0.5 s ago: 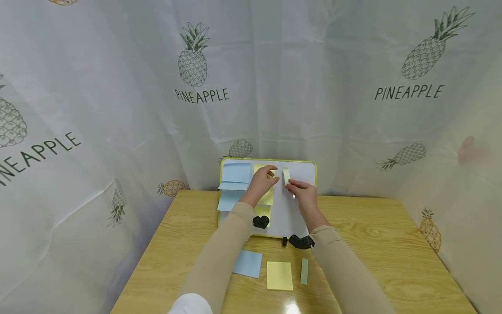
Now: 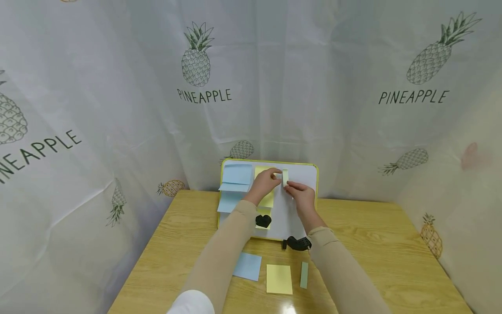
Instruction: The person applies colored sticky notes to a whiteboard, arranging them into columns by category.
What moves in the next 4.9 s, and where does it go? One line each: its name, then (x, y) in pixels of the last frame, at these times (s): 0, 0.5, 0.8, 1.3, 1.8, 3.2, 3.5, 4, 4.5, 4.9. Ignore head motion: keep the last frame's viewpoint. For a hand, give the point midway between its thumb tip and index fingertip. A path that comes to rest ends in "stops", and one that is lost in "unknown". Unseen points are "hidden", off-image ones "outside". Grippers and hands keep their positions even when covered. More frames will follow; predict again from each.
left hand: (284, 177) (284, 176) (284, 175) (284, 174) (285, 175) (293, 190) (297, 202) (301, 231) (303, 262) (302, 280)
right hand: (289, 186) (288, 187) (288, 187) (289, 197) (301, 220) (314, 257) (314, 261) (315, 268) (311, 278) (307, 282)

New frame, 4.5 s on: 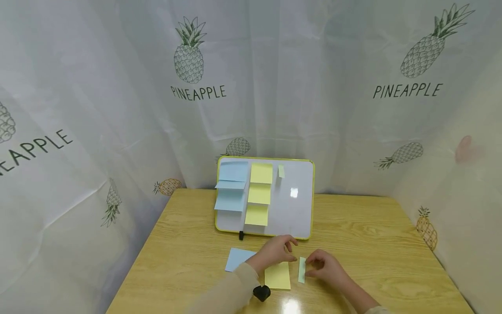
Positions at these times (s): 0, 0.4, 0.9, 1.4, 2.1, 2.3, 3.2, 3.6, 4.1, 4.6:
narrow light green sticky note: hidden hidden hidden (302, 267) (304, 265) (305, 259) (305, 252) (304, 249) (307, 247) (308, 245)
left hand: (300, 258) (299, 275) (301, 279) (302, 280) (305, 277) stops
right hand: (308, 273) (305, 278) (304, 277) (304, 274) (305, 268) (307, 268) (306, 252) (306, 248) (309, 245) (311, 241)

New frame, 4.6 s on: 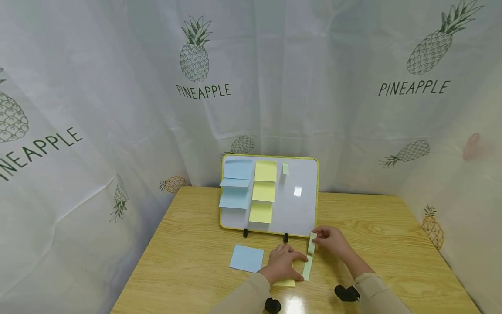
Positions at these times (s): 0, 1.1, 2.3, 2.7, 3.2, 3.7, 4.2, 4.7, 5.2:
narrow light green sticky note: (312, 242) (300, 216) (285, 188) stops
left hand: (310, 275) (296, 237) (284, 191) (284, 189) (283, 187) stops
right hand: (315, 239) (306, 217) (288, 194) (286, 194) (286, 194) (286, 195) (293, 207) (306, 231) (312, 249)

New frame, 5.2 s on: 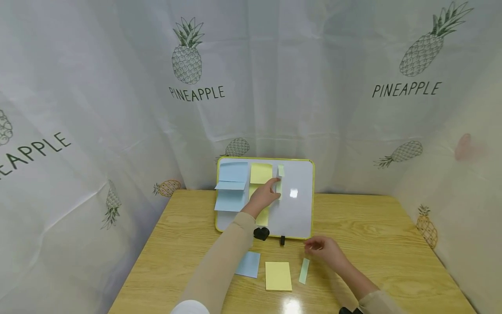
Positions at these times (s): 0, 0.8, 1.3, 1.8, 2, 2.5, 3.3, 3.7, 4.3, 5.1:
narrow light green sticky note: hidden hidden hidden hidden hidden (304, 270) (307, 267) (309, 264) (308, 256) (308, 252)
left hand: (282, 188) (292, 217) (299, 246) (301, 274) (302, 280) (303, 281) (306, 279) (307, 276) stops
right hand: (308, 251) (311, 263) (309, 270) (305, 278) (305, 278) (305, 276) (307, 267) (310, 262) (312, 260) (311, 257)

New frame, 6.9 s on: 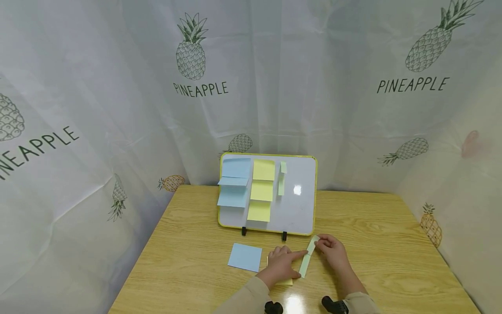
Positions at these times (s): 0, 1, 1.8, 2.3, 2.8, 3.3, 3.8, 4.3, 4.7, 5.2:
narrow light green sticky note: (313, 242) (311, 239) (291, 225) (283, 216) (279, 212) stops
left hand: (308, 268) (309, 266) (285, 226) (278, 215) (277, 213) (278, 211) stops
right hand: (319, 243) (322, 241) (296, 232) (286, 221) (282, 218) (282, 218) (282, 222) (283, 225) (288, 233) (292, 246)

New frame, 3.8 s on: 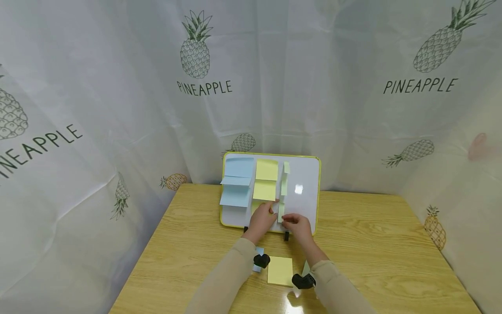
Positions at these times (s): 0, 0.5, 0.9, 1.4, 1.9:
right hand: (285, 223) (286, 225) (291, 234) (295, 247) (298, 253)

